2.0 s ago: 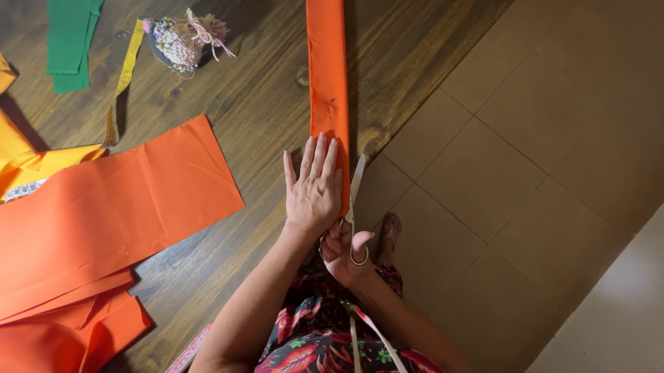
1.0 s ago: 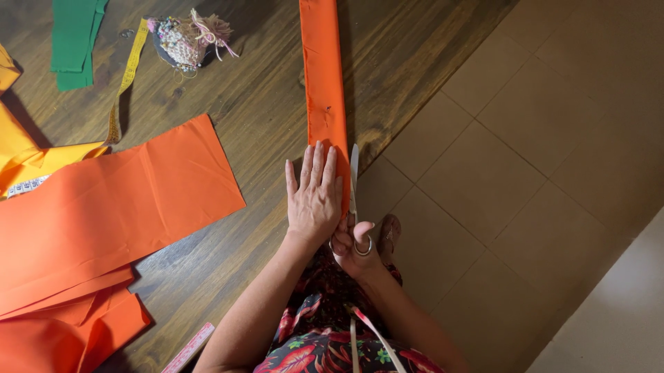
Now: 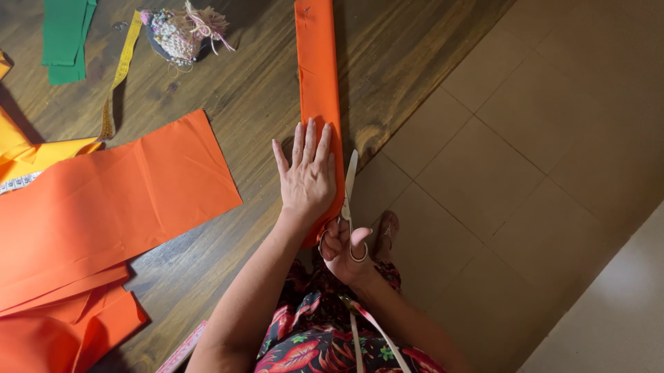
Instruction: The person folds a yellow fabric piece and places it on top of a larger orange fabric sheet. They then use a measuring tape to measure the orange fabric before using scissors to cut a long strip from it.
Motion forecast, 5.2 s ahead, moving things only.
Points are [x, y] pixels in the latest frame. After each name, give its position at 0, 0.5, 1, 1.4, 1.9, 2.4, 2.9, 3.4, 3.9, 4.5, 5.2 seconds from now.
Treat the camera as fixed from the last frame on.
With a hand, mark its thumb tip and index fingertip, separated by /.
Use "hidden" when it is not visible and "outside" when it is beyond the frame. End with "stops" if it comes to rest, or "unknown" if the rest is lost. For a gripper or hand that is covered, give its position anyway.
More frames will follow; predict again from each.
narrow folded orange fabric strip: [320, 114] [319, 114] [324, 121] [323, 127] [328, 129] [326, 131] stops
left hand: [331, 156]/[328, 126] [331, 156]/[327, 126] [335, 174]/[332, 143] [336, 180]/[333, 149] [336, 150]/[334, 119] [335, 149]/[332, 120] [335, 150]/[332, 120] [336, 169]/[332, 137] [335, 171]/[330, 140] [336, 175]/[329, 144] [336, 179]/[330, 147]
right hand: [369, 232]/[333, 232] [368, 230]/[333, 230] [374, 235]/[339, 233] [363, 242]/[337, 239] [365, 246]/[335, 244] [364, 228]/[333, 228] [363, 227]/[335, 226] [368, 227]/[337, 226] [364, 228]/[337, 228] [375, 235]/[341, 234] [368, 226]/[337, 226]

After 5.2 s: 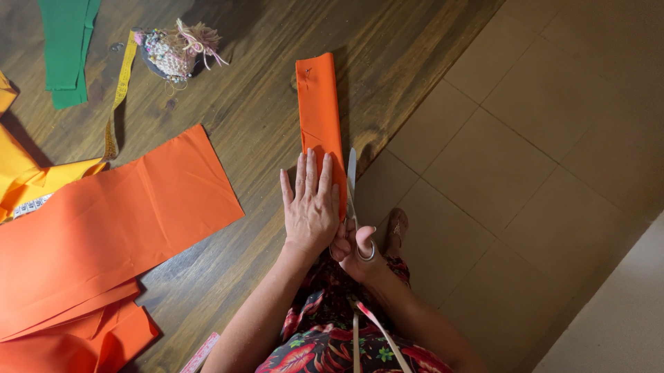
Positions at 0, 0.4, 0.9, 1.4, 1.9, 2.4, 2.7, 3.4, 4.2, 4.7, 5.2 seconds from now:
metal scissors: [351, 211] [352, 210] [354, 226] [351, 209] [355, 213] [355, 212] [354, 210] [355, 221] [356, 203] [363, 208] [362, 197]
narrow folded orange fabric strip: [322, 144] [323, 145] [330, 159] [329, 156] [331, 163] [331, 164] [330, 163] [333, 176] [332, 172] stops
left hand: [337, 187]/[329, 156] [338, 187]/[330, 157] [339, 158]/[335, 131] [337, 156]/[328, 128] [341, 179]/[332, 148] [341, 179]/[331, 149] [340, 179]/[330, 148] [338, 160]/[330, 132] [339, 160]/[330, 129] [347, 179]/[339, 146] [345, 179]/[336, 146]
right hand: [373, 232]/[341, 233] [370, 231]/[346, 232] [368, 249]/[345, 248] [373, 226]/[341, 230] [380, 234]/[345, 234] [377, 231]/[345, 232] [374, 230]/[347, 230] [376, 244]/[344, 242] [378, 224]/[348, 227] [389, 228]/[352, 228] [386, 213]/[353, 214]

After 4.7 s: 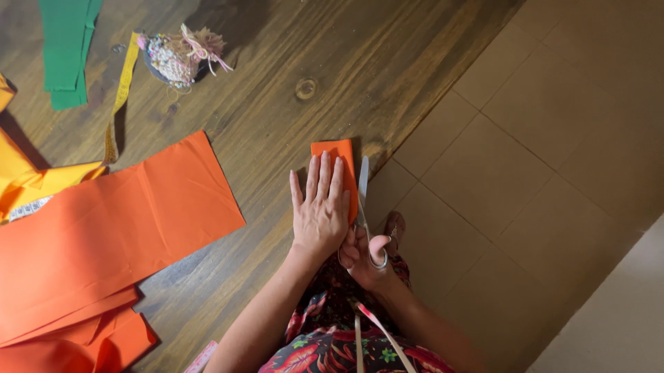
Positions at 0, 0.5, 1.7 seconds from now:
metal scissors: [362, 219] [362, 208] [368, 198]
left hand: [348, 192]/[341, 159] [346, 192]/[338, 159] [356, 207]/[345, 173]
right hand: [388, 240]/[351, 238] [386, 225]/[352, 224] [391, 213]/[361, 225]

